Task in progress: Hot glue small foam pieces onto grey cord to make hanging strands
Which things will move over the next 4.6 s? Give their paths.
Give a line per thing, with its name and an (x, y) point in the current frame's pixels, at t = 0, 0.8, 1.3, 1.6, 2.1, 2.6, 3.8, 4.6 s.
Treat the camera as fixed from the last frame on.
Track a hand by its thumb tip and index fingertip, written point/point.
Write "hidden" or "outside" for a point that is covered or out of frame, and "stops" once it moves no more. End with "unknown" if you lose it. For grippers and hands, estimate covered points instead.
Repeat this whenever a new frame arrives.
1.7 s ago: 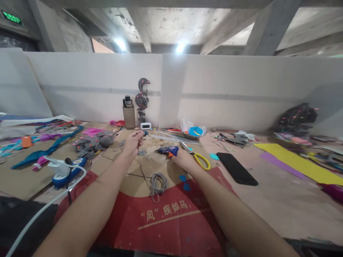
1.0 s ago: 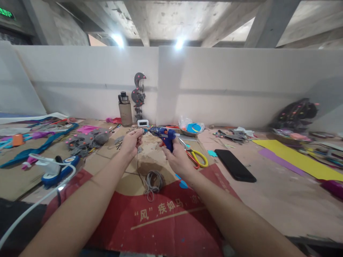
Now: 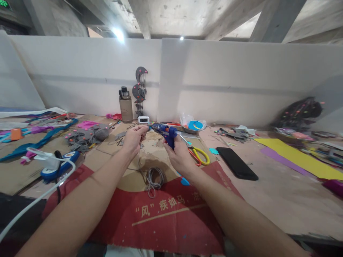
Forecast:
blue hot glue gun: (167, 133) (167, 134) (167, 133) (172, 132) (167, 146) stops
small blue foam piece with grey edging: (149, 128) (149, 126) (148, 126) (146, 126) (156, 130) (161, 132) (165, 135) (163, 141)
left hand: (150, 126)/(147, 130) (149, 126)/(146, 129) (148, 125)/(146, 127) (146, 125)/(145, 127) (154, 130)/(154, 131) (158, 132)/(158, 133) (165, 133)/(164, 134) (162, 140)/(163, 142)
right hand: (166, 143)/(164, 138) (165, 143)/(165, 134) (165, 143)/(164, 135) (168, 142)/(170, 137) (167, 139)/(170, 138) (162, 136)/(164, 137) (168, 134)/(169, 136) (167, 139)/(166, 139)

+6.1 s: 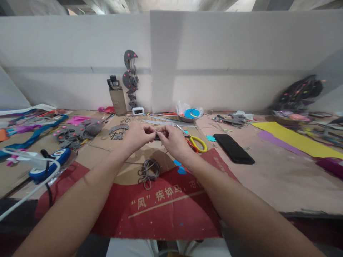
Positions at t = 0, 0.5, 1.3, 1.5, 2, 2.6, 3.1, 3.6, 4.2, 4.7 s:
blue hot glue gun: (157, 136) (157, 136) (162, 137) (162, 138) (170, 112) (162, 117) (161, 117) (161, 118) (166, 118) (152, 138)
small blue foam piece with grey edging: (156, 133) (128, 117) (127, 111) (133, 113) (138, 117) (141, 119) (142, 119) (142, 119) (138, 117) (144, 118)
left hand: (154, 135)/(156, 137) (127, 119)/(128, 118) (124, 112)/(123, 111) (130, 112)/(129, 112) (136, 117)/(135, 117) (139, 118)/(138, 119) (141, 118)/(140, 120) (142, 118)/(139, 120) (138, 116)/(136, 118) (143, 120)/(143, 121)
right hand: (158, 133)/(159, 133) (158, 128)/(155, 133) (164, 136)/(167, 136) (169, 144)/(171, 140) (167, 128)/(168, 117) (163, 131)/(160, 119) (164, 132)/(161, 119) (164, 131)/(162, 117) (166, 132)/(166, 121) (163, 130)/(166, 130)

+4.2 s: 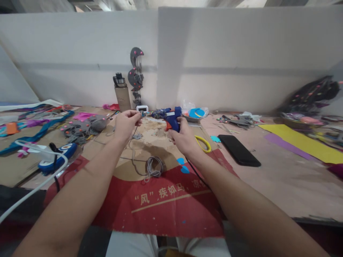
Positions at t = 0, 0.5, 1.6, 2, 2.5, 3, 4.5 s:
blue hot glue gun: (171, 116) (156, 136) stops
small blue foam piece with grey edging: (143, 114) (149, 116) (153, 117) (152, 117) (152, 119) (153, 119) (157, 129)
left hand: (142, 113)/(141, 116) (147, 118)/(148, 118) (150, 118)/(152, 118) (151, 118)/(151, 120) (152, 118)/(150, 119) (153, 119)/(151, 119) (155, 129)/(156, 130)
right hand: (170, 130)/(170, 119) (167, 128)/(170, 128) (156, 118)/(156, 122) (155, 118)/(154, 125) (154, 119)/(154, 126) (156, 119)/(157, 126) (160, 128)/(159, 130)

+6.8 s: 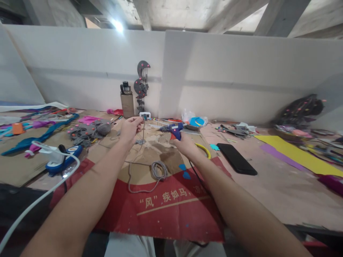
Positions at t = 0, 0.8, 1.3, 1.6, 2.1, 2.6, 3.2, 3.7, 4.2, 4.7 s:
blue hot glue gun: (174, 130) (172, 125) (172, 125) (174, 124) (172, 125) (176, 127) (168, 140) stops
small blue foam piece with grey edging: (145, 117) (151, 120) (152, 120) (152, 120) (151, 120) (148, 119) (159, 124) (160, 126) (162, 129) (163, 130)
left hand: (144, 118)/(142, 121) (151, 121)/(148, 124) (151, 121)/(149, 124) (152, 121)/(149, 124) (151, 121)/(149, 124) (148, 120)/(146, 122) (156, 125)/(156, 126) (158, 125)/(157, 128) (160, 128)/(159, 131) (161, 131)/(161, 131)
right hand: (175, 140)/(174, 138) (170, 136)/(168, 130) (170, 136)/(168, 130) (170, 136)/(169, 130) (170, 136)/(168, 131) (172, 138)/(174, 133) (161, 128)/(167, 123) (164, 127)/(164, 128) (166, 129)/(167, 130) (167, 130)/(165, 126)

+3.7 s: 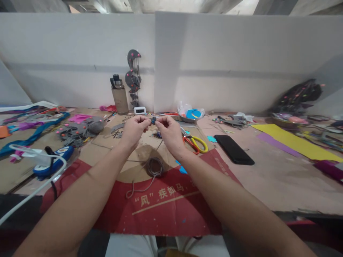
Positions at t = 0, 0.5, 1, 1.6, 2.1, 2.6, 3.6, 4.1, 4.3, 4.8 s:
blue hot glue gun: (158, 135) (158, 135) (158, 135) (158, 135) (158, 135) (158, 135) (158, 135) (158, 135) (166, 136) (171, 118)
small blue foam piece with grey edging: (153, 121) (156, 124) (157, 125) (158, 127) (157, 131) (155, 129) (138, 118) (114, 108) (121, 109) (137, 112)
left hand: (151, 121)/(150, 123) (154, 123)/(153, 126) (154, 126)/(155, 127) (155, 126)/(156, 126) (156, 132)/(158, 131) (154, 130)/(152, 132) (136, 121)/(136, 120) (117, 107)/(115, 109) (122, 109)/(120, 109) (136, 113)/(134, 114)
right hand: (157, 122)/(157, 123) (160, 123)/(161, 125) (161, 125)/(159, 121) (162, 127)/(162, 131) (160, 131)/(158, 132) (158, 129)/(156, 129) (154, 129)/(153, 134) (159, 120)/(157, 135) (168, 136)/(171, 137) (169, 129)/(169, 127)

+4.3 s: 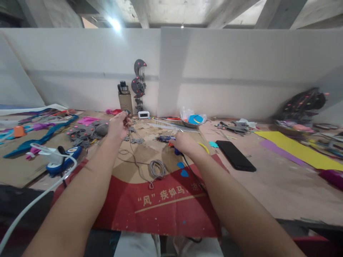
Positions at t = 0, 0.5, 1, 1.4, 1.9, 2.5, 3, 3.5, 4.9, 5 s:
blue hot glue gun: (168, 140) (174, 122) (164, 120) (163, 122) (162, 122) (162, 122) (165, 121) (168, 134) (161, 138) (161, 138)
small blue foam piece with grey edging: (128, 113) (142, 116) (144, 118) (145, 118) (145, 119) (145, 118) (142, 118) (149, 119) (160, 128) (160, 128)
left hand: (128, 113)/(127, 113) (141, 117)/(140, 118) (143, 118)/(141, 121) (145, 119)/(143, 121) (145, 119)/(143, 122) (145, 120)/(143, 122) (143, 119)/(141, 121) (149, 121)/(148, 122) (161, 129)/(160, 128) (160, 128)/(160, 128)
right hand: (170, 139)/(174, 141) (172, 133)/(171, 131) (163, 134)/(160, 128) (163, 134)/(159, 129) (162, 134)/(159, 128) (162, 134)/(160, 129) (163, 134)/(162, 127) (168, 140)/(174, 139) (162, 130)/(161, 133) (161, 131)/(161, 134)

